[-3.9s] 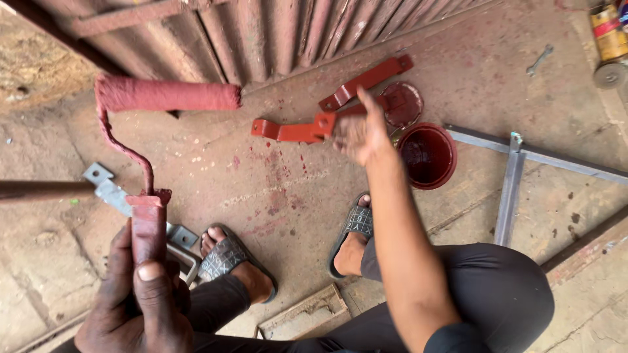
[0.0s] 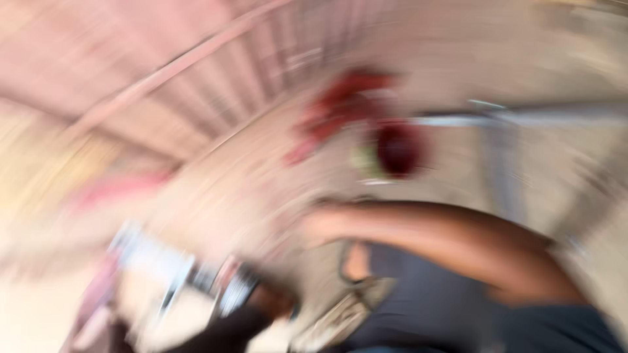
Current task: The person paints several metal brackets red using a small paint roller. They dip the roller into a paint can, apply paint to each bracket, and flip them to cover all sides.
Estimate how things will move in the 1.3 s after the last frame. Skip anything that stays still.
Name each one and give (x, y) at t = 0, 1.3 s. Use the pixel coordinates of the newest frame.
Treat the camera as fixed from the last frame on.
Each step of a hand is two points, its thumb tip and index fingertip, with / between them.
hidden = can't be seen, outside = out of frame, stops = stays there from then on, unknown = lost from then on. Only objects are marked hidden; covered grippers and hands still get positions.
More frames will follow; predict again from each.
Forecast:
bent metal bracket: (152, 257) (176, 217)
right hand: (300, 251)/(311, 238) (195, 221)/(215, 221)

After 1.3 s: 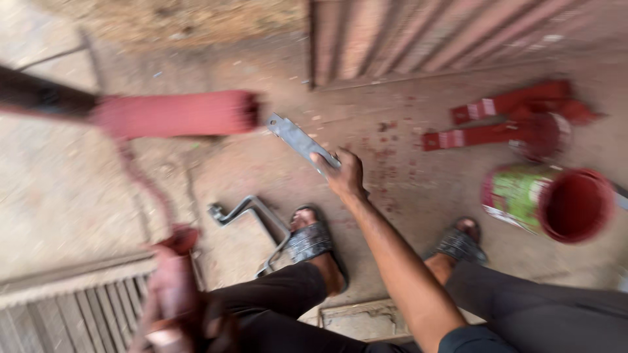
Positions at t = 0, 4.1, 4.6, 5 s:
small paint roller: (152, 181) (581, 228) (551, 224) (548, 216)
bent metal bracket: (302, 144) (387, 157) stops
left hand: (161, 310)/(167, 250) (565, 236)/(575, 224) (558, 215)/(561, 204) (513, 213)/(518, 207)

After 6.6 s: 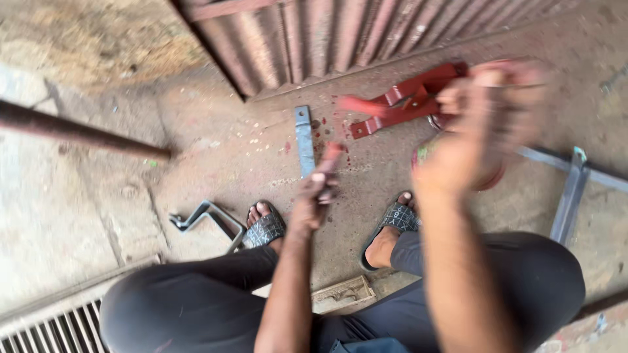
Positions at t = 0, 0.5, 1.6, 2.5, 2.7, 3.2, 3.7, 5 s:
small paint roller: (343, 127) (277, 156) (289, 157) (290, 173) (293, 203) (298, 209) (292, 151) (291, 128)
bent metal bracket: (305, 145) (309, 158) (310, 168) stops
left hand: (322, 177)/(329, 167) (277, 197)/(280, 188) (290, 183)/(287, 186) (294, 199)/(288, 199) (297, 230)/(289, 228) (303, 236)/(292, 230) (296, 176)/(292, 180) (290, 146)/(289, 150)
right hand: (476, 91)/(484, 84) (321, 178)/(316, 178) (325, 181)/(311, 183) (346, 180)/(313, 184) (352, 182)/(324, 184) (365, 183)/(340, 183) (363, 180)/(340, 181) (342, 176)/(318, 181)

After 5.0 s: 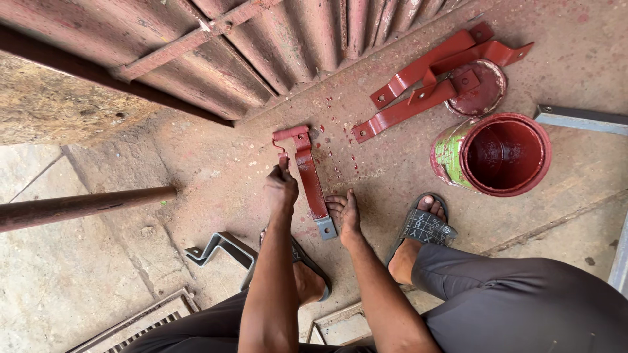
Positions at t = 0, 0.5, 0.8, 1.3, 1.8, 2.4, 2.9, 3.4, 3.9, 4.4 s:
small paint roller: (284, 147) (283, 150) (282, 167) (297, 223) (301, 237) (309, 245) (310, 246) (310, 244) (315, 251) (313, 249)
left hand: (286, 167)/(287, 170) (285, 167)/(287, 172) (281, 180)/(282, 190) (301, 256)/(294, 247) (313, 273)/(303, 263) (317, 274)/(312, 270) (318, 273)/(317, 272) (318, 269)/(316, 269) (322, 276)/(316, 273) (322, 277)/(313, 275)
right hand: (352, 187)/(326, 195) (353, 185)/(328, 193) (352, 185)/(327, 192) (357, 187)/(328, 193) (362, 185)/(331, 193) (369, 181)/(341, 189) (374, 181)/(347, 189) (377, 181)/(350, 189) (378, 181)/(350, 188) (371, 180)/(343, 185)

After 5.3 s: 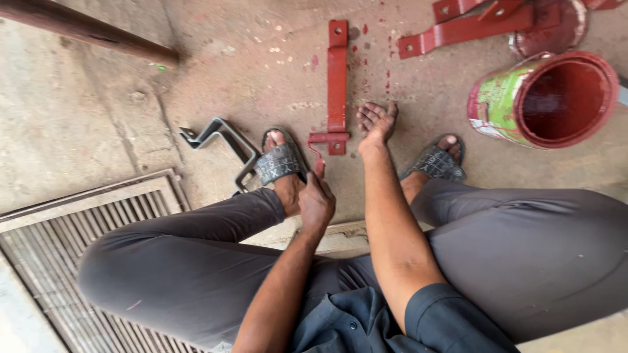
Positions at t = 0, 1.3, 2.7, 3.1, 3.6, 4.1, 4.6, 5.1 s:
small paint roller: (320, 152) (313, 57) (282, 42) (278, 41) (301, 55) (304, 64) (322, 126) (344, 155)
bent metal bracket: (337, 88) (337, 88) (335, 88) (321, 73) (328, 88) stops
left hand: (323, 180)/(318, 180) (314, 87)/(311, 85) (285, 81)/(273, 74) (282, 81)/(277, 72) (303, 82)/(297, 74) (306, 91)/(295, 81) (330, 154)/(316, 146) (350, 192)/(340, 181)
right hand: (398, 97)/(368, 100) (397, 96)/(367, 99) (367, 76)/(344, 96) (340, 89)/(337, 104) (367, 79)/(352, 91) (388, 75)/(372, 82) (409, 70)/(391, 72) (471, 61)/(443, 56)

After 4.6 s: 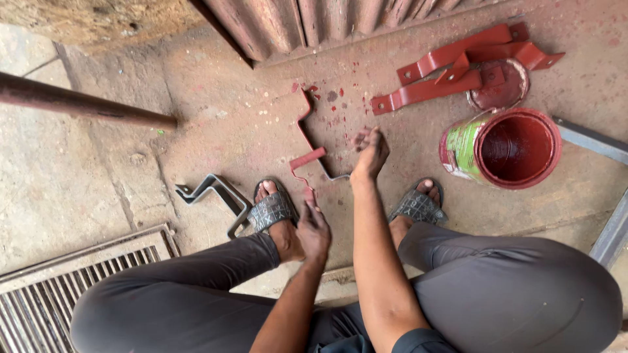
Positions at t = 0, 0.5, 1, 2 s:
small paint roller: (306, 178) (328, 205) (309, 173) (334, 197)
left hand: (316, 205)/(302, 197) (336, 240)/(326, 230) (287, 189)/(287, 181) (332, 228)/(326, 220)
right hand: (380, 127)/(365, 129) (430, 119)/(407, 116) (458, 121)/(433, 116) (436, 115)/(412, 113)

